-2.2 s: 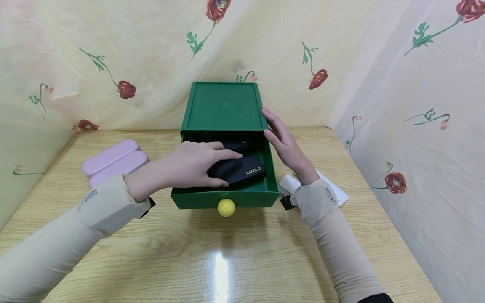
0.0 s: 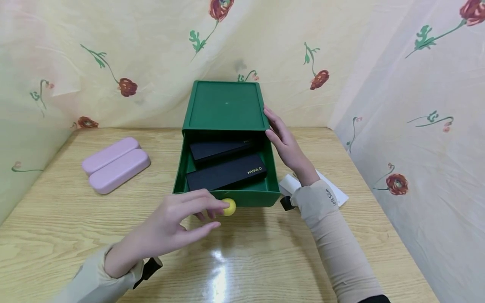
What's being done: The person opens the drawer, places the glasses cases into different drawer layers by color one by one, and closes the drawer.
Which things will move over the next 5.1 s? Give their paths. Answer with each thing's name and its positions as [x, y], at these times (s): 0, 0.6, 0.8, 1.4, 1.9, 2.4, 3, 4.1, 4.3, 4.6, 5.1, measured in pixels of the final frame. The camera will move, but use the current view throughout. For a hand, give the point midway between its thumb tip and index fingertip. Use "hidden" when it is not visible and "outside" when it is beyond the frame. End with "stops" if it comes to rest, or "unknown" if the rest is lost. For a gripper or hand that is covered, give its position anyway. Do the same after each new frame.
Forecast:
green drawer with yellow knob: [227, 174] [227, 174] [227, 174] [227, 174] [226, 174] [226, 173] [225, 171] [228, 158] [228, 155] [228, 151] [227, 144]
left hand: [232, 218] [238, 229] [239, 231] [239, 227] [237, 221] [237, 216] [237, 212] [239, 185] [239, 180] [239, 172] [238, 160]

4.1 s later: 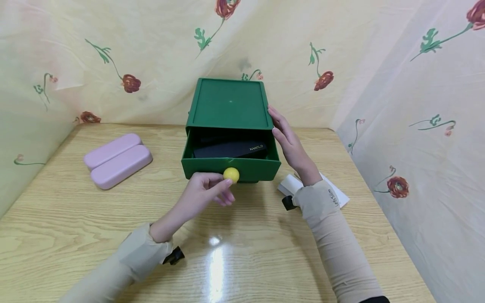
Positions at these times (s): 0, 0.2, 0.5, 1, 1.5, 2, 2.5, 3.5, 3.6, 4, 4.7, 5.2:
green drawer with yellow knob: [231, 157] [231, 154] [231, 149] [231, 143] stops
green drawer with yellow knob: hidden hidden [233, 163] [233, 163] [233, 163] [233, 163] [233, 163] [229, 159] [229, 159] [229, 163] [229, 169] [229, 176]
left hand: [242, 184] [242, 179] [242, 171] [241, 159] [241, 151] [242, 151] [230, 161] [238, 168] [238, 168] [238, 172] [240, 190] [239, 206]

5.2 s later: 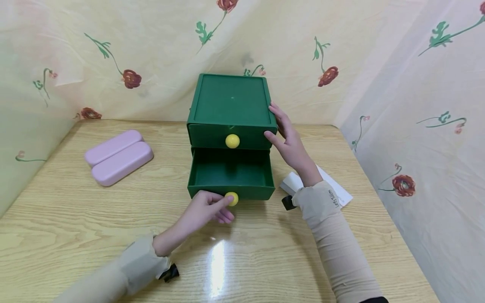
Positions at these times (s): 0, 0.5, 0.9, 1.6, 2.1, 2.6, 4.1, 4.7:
green drawer with yellow knob: [231, 176] [230, 181] [230, 184] [231, 188] stops
left hand: [241, 204] [241, 214] [241, 220] [241, 229] [240, 230] [239, 230] [181, 174] [159, 160]

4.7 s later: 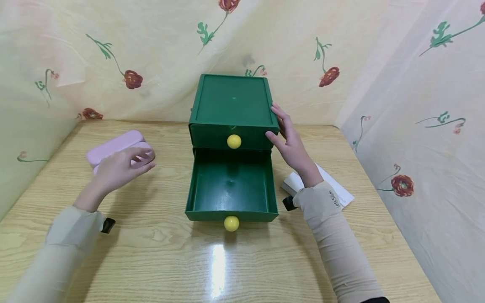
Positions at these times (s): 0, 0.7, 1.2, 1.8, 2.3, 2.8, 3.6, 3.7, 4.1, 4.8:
pink glasses case: [124, 162] [124, 162] [125, 164] [128, 168] [127, 170] [134, 166] [150, 161] [152, 162] [158, 168] [189, 173]
left hand: [161, 160] [143, 157] [143, 158] [147, 160] [149, 162] [153, 157] [172, 156] [174, 157] [179, 165] [205, 178]

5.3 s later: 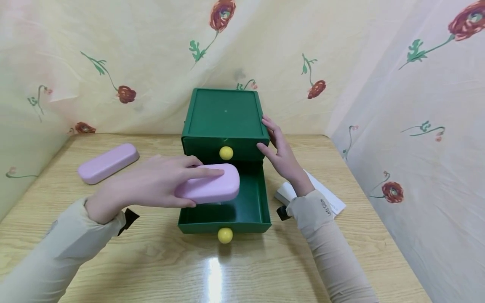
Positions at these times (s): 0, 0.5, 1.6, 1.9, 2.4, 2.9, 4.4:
pink glasses case: [197, 184] [213, 182] [226, 188] [226, 187] [224, 186] [225, 186] [226, 174]
left hand: [215, 190] [230, 188] [243, 193] [245, 192] [243, 190] [236, 193] [230, 179]

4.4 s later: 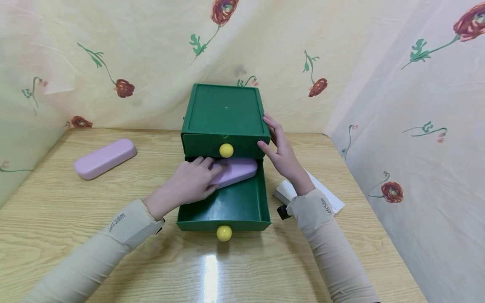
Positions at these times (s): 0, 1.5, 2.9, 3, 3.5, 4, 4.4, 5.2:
left hand: [230, 177] [201, 172] [131, 157] [128, 156] [123, 151] [121, 150] [119, 154] [125, 158]

